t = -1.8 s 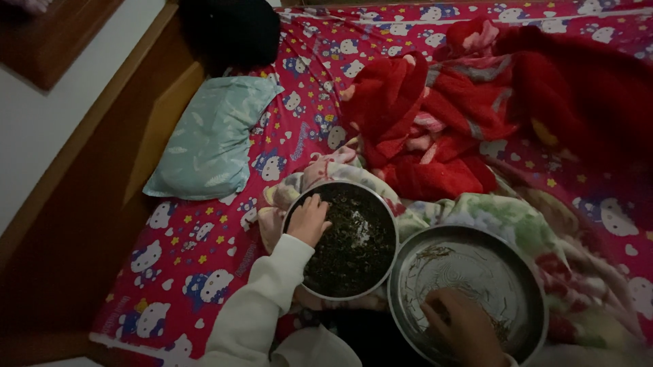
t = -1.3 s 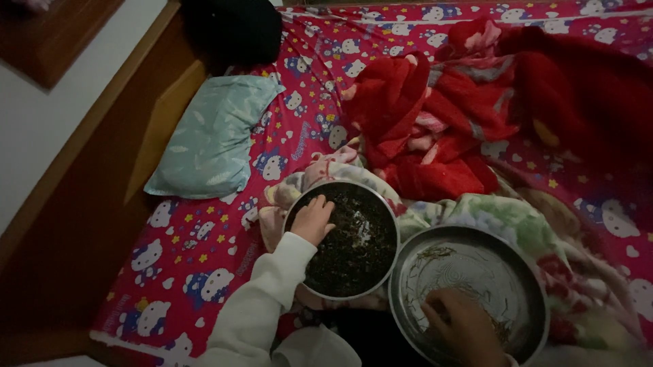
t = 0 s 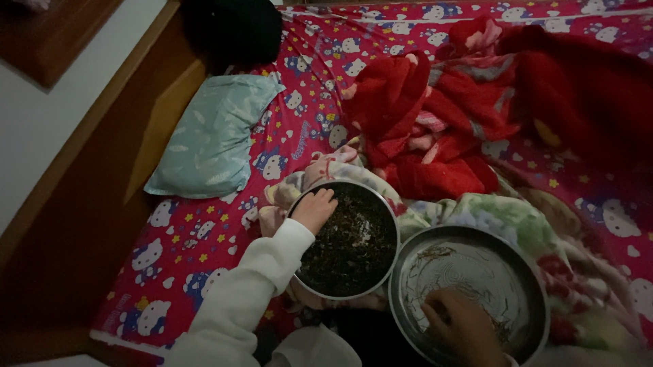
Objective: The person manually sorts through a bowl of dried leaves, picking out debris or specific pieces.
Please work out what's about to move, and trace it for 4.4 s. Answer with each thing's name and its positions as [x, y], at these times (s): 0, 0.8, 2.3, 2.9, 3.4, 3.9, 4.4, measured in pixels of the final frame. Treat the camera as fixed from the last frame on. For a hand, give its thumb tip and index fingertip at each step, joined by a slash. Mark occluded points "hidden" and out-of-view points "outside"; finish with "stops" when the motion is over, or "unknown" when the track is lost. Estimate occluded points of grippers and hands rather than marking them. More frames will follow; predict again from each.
small dried leaf stem: hidden hidden hidden [400, 297] [423, 300] hidden hidden
left hand: [327, 210]/[330, 207] [326, 218]/[326, 210] [346, 243]/[342, 242] [391, 298]/[387, 296] [422, 317]/[415, 311] [421, 326]/[418, 325] [336, 222]/[329, 217]

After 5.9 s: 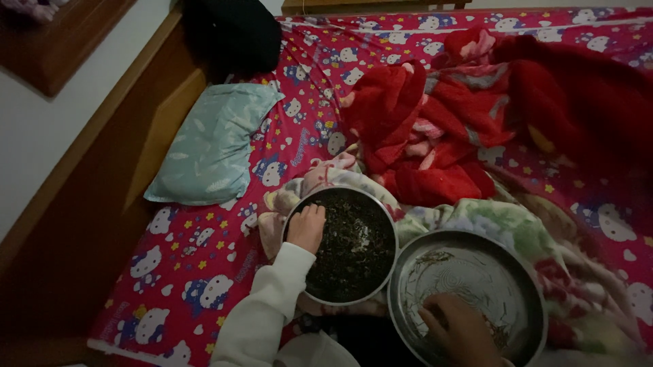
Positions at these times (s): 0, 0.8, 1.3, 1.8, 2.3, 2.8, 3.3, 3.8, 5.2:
left hand: [317, 221]/[318, 216] [328, 226]/[321, 214] [331, 228]/[322, 219] [329, 231]/[322, 221] [329, 229]/[322, 220] [326, 230]/[319, 221] [321, 227]/[319, 219] stops

